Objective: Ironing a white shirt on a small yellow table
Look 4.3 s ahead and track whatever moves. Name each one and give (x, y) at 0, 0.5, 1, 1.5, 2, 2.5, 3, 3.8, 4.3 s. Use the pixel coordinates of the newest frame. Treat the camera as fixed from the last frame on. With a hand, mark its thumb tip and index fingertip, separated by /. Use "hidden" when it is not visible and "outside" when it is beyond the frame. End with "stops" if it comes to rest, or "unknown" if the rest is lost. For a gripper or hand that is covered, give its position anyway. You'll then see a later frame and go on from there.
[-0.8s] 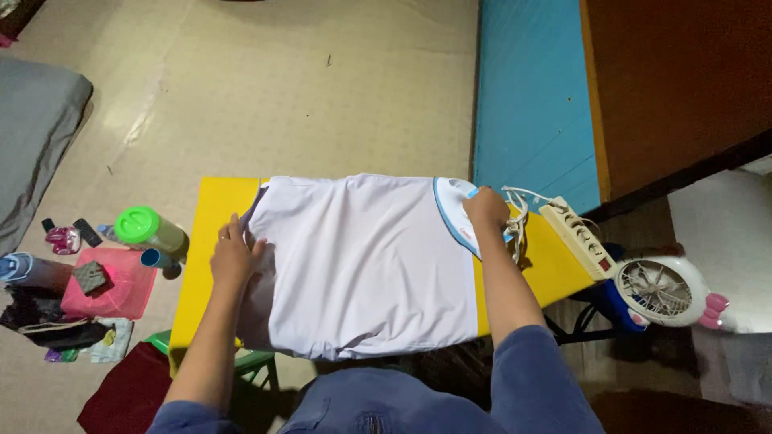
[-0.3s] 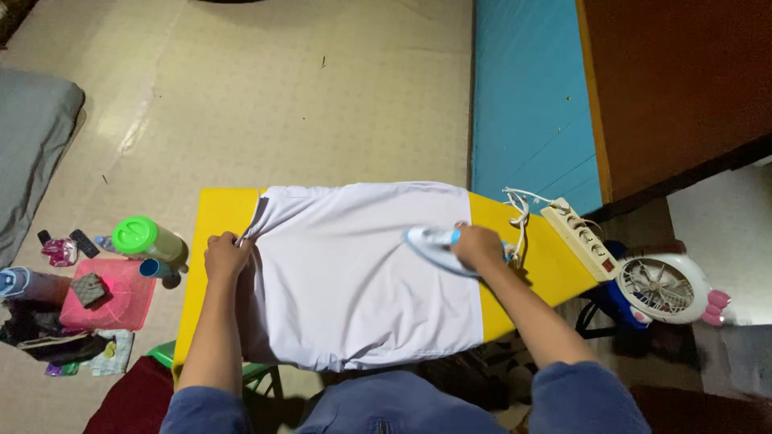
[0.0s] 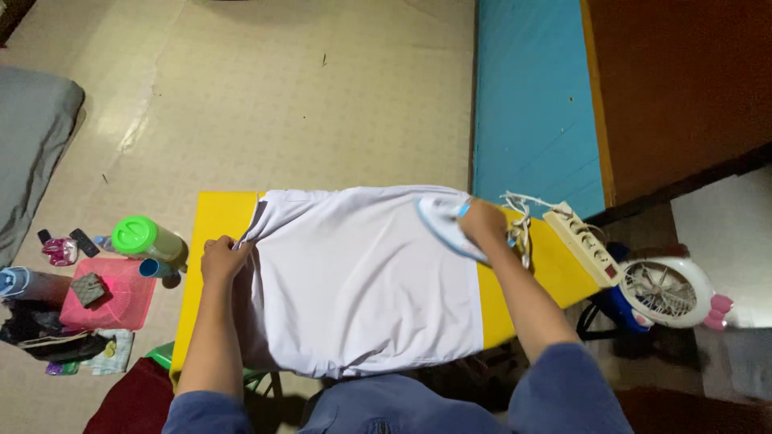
white and blue iron: (458, 227) (420, 225) (387, 217) (405, 242) (416, 301) (458, 273) (465, 319) (405, 237) (345, 245)
white shirt: (362, 280) (357, 282) (348, 283) (352, 284) (355, 282) (360, 282) (363, 283) (348, 286) (346, 286)
left hand: (250, 242)/(233, 244) (232, 236)/(235, 243) (243, 238)/(237, 247) (252, 247)/(235, 246) (247, 246)/(232, 244) (249, 243)/(232, 242) (238, 240)/(231, 253) (236, 236)/(245, 243) (247, 224)/(251, 241)
right hand: (463, 218)/(470, 210) (422, 220)/(427, 214) (388, 209)/(395, 203) (405, 233)/(415, 226) (426, 280)/(429, 277) (465, 266)/(470, 259) (478, 313)/(475, 300) (404, 227)/(410, 221) (350, 241)/(351, 232)

